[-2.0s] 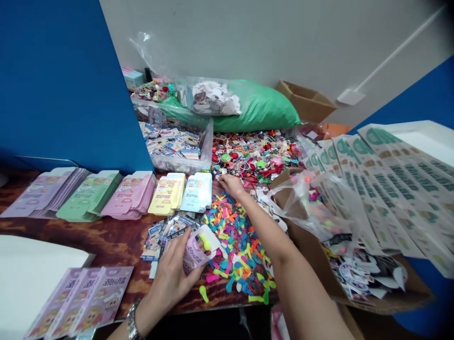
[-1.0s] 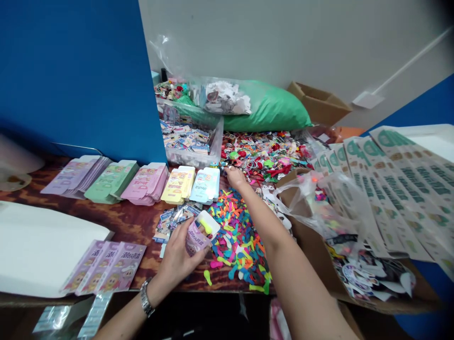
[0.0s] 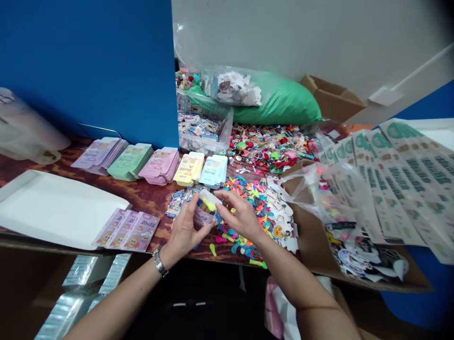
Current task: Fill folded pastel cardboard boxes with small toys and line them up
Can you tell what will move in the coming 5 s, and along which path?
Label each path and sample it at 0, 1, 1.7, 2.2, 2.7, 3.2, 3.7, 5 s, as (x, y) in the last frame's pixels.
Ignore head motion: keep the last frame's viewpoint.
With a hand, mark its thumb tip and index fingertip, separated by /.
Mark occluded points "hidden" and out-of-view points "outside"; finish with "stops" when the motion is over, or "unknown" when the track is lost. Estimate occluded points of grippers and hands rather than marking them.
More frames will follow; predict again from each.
purple toy box: (205, 211) (199, 220) (152, 224) (148, 233) stops
purple toy box: hidden hidden hidden (108, 147) (138, 159) (189, 202) (190, 207) (180, 209)
blue and tan card packet: hidden hidden hidden (185, 232) (189, 242) (189, 242) (189, 242) (207, 213)
left hand: (210, 222)/(197, 194) (203, 230)/(187, 202) (156, 222)/(145, 199) (118, 153)/(92, 147) (147, 174)/(126, 155) (190, 213)/(188, 192) (193, 215)/(182, 185) (191, 224)/(179, 195)
right hand: (219, 205)/(214, 194) (208, 231)/(197, 216) (188, 238)/(178, 223) (191, 237)/(180, 222) (180, 213)/(170, 194) (203, 204)/(196, 190) (199, 215)/(189, 200) (214, 208)/(207, 199)

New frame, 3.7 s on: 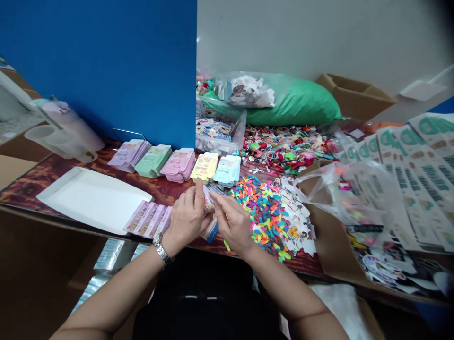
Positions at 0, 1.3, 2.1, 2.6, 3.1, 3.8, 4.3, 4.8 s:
purple toy box: (208, 199) (197, 202) (216, 215) (220, 209) (220, 210) (221, 210) (231, 210) (223, 207)
blue and tan card packet: (212, 231) (221, 208) (236, 201) (224, 206) (223, 207) (224, 206) (225, 203) (226, 201)
small white sticker: hidden hidden hidden hidden (287, 189) (250, 202) hidden hidden
left hand: (209, 209)/(200, 179) (208, 216)/(197, 189) (224, 221)/(215, 200) (225, 219)/(217, 198) (224, 221)/(214, 199) (225, 221)/(216, 198) (228, 218)/(226, 196) (226, 214)/(219, 192)
right hand: (216, 206)/(207, 192) (228, 205)/(221, 195) (249, 202)/(244, 190) (277, 192)/(273, 186) (282, 191)/(286, 190) (250, 205)/(251, 206) (239, 209)/(238, 210) (255, 168)/(252, 165)

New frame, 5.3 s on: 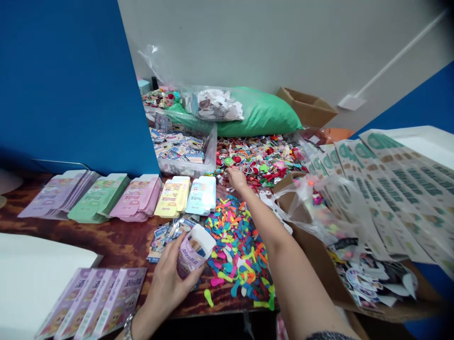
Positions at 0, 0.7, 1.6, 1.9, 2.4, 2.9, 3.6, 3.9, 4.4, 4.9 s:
purple toy box: (194, 252) (191, 248) (176, 324) (173, 331) outside (129, 333) outside stops
purple toy box: hidden hidden hidden hidden hidden hidden (50, 190) (66, 183) (115, 213) (169, 248)
blue and tan card packet: (197, 246) (195, 235) hidden hidden hidden hidden hidden hidden hidden hidden
blue and tan card packet: hidden hidden hidden hidden hidden hidden (170, 291) (168, 293) (172, 326) (172, 326)
small trinket toy: (227, 172) (221, 181) hidden hidden hidden hidden hidden hidden hidden hidden
left hand: (197, 262)/(187, 232) (199, 254)/(185, 229) (194, 277)/(185, 255) (194, 280)/(175, 249) (188, 280)/(168, 254) (148, 302)/(158, 267) (63, 199)/(26, 184) (83, 186)/(47, 187) (126, 229)/(98, 203) (171, 258)/(154, 236)
right hand: (226, 176)/(225, 172) (220, 186)/(220, 180) (200, 269)/(189, 259) (197, 269)/(188, 264) (195, 291)/(177, 278) (171, 292)/(161, 268) (183, 285)/(174, 268) (177, 287)/(166, 273) (161, 273)/(146, 255) (171, 269)/(166, 260)

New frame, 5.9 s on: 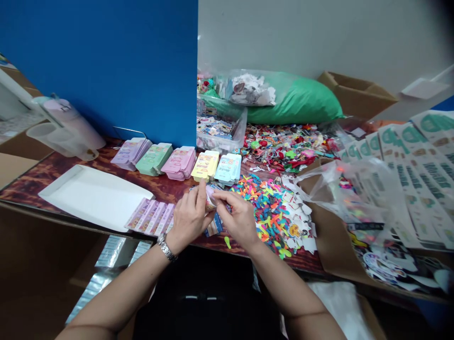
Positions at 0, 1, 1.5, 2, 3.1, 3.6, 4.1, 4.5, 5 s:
purple toy box: (211, 196) (212, 201) (211, 201) (189, 197) (204, 204) (215, 209) (218, 209) stops
blue and tan card packet: (214, 227) (214, 227) (211, 224) (210, 223) (224, 197) (219, 206) (222, 207) stops
small white sticker: hidden hidden hidden hidden hidden hidden (290, 183) (290, 182) (253, 191)
left hand: (214, 207)/(205, 180) (214, 212)/(203, 183) (213, 210)/(206, 181) (209, 209)/(193, 179) (213, 212)/(204, 193) (218, 217)/(212, 195) (222, 219)/(215, 195) stops
right hand: (218, 201)/(211, 194) (222, 207)/(217, 190) (220, 205)/(220, 188) (209, 224)/(206, 203) (242, 197)/(238, 192) (281, 188)/(279, 181) (287, 196)/(287, 193) (294, 187)/(293, 190) (255, 193)/(254, 187)

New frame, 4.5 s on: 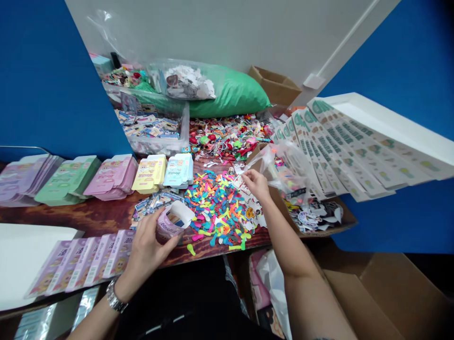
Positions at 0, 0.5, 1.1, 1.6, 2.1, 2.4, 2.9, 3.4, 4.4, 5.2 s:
purple toy box: (173, 222) (173, 222) (178, 213) (180, 212) (180, 213) (182, 212) (183, 212) (182, 214) (181, 210) (177, 214)
small white sticker: (239, 171) (209, 188) (201, 194) hidden hidden hidden hidden hidden hidden hidden
small trinket toy: hidden hidden hidden hidden hidden hidden hidden (198, 154) (206, 147) (171, 193)
left hand: (178, 231)/(165, 207) (179, 231)/(165, 208) (182, 223)/(169, 203) (184, 220)/(171, 198) (184, 221)/(171, 198) (185, 220)/(173, 197) (185, 221)/(174, 198) (184, 222)/(173, 199) (184, 220)/(172, 198) (185, 221)/(171, 204)
right hand: (242, 175)/(243, 177) (211, 190)/(209, 184) (203, 191)/(205, 196) (187, 211)/(181, 212) (213, 167)/(213, 160) (203, 162)/(205, 157) (195, 158)/(201, 152) (197, 154)/(200, 153) (207, 143)/(208, 149) (175, 184)/(169, 190)

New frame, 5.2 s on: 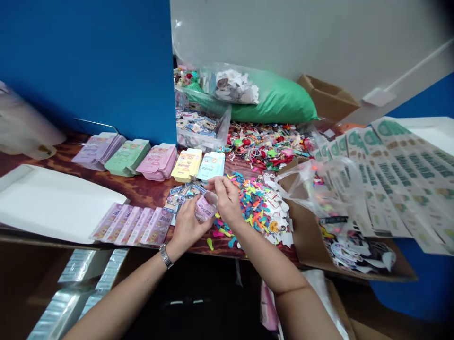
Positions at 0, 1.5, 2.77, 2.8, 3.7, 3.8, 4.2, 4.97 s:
purple toy box: (140, 226) (140, 226) (140, 226) (140, 226) (146, 228) (145, 230) (146, 227) (1, 183)
purple toy box: (157, 227) (157, 227) (157, 227) (157, 227) (157, 226) (156, 228) (158, 223) (27, 176)
purple toy box: (206, 207) (199, 214) (189, 224) (186, 227) (163, 227) (162, 228) (164, 220) (35, 168)
purple toy box: (105, 222) (105, 222) (105, 222) (105, 222) (119, 228) (117, 228) (116, 232) outside
purple toy box: (116, 224) (116, 224) (116, 224) (116, 224) (128, 229) (125, 231) (126, 232) outside
purple toy box: (128, 225) (128, 225) (128, 225) (128, 225) (136, 230) (135, 231) (135, 230) outside
left hand: (212, 215)/(202, 196) (205, 223)/(200, 203) (188, 235)/(184, 205) (184, 236)/(183, 207) (123, 230)/(112, 211) (120, 236)/(108, 212) (132, 246)/(131, 225) (7, 213)/outside
right hand: (215, 179)/(207, 183) (213, 213)/(209, 201) (198, 226)/(187, 214) (196, 227)/(185, 215) (166, 228)/(167, 209) (167, 230)/(167, 210) (163, 239)/(153, 225) (40, 185)/(26, 160)

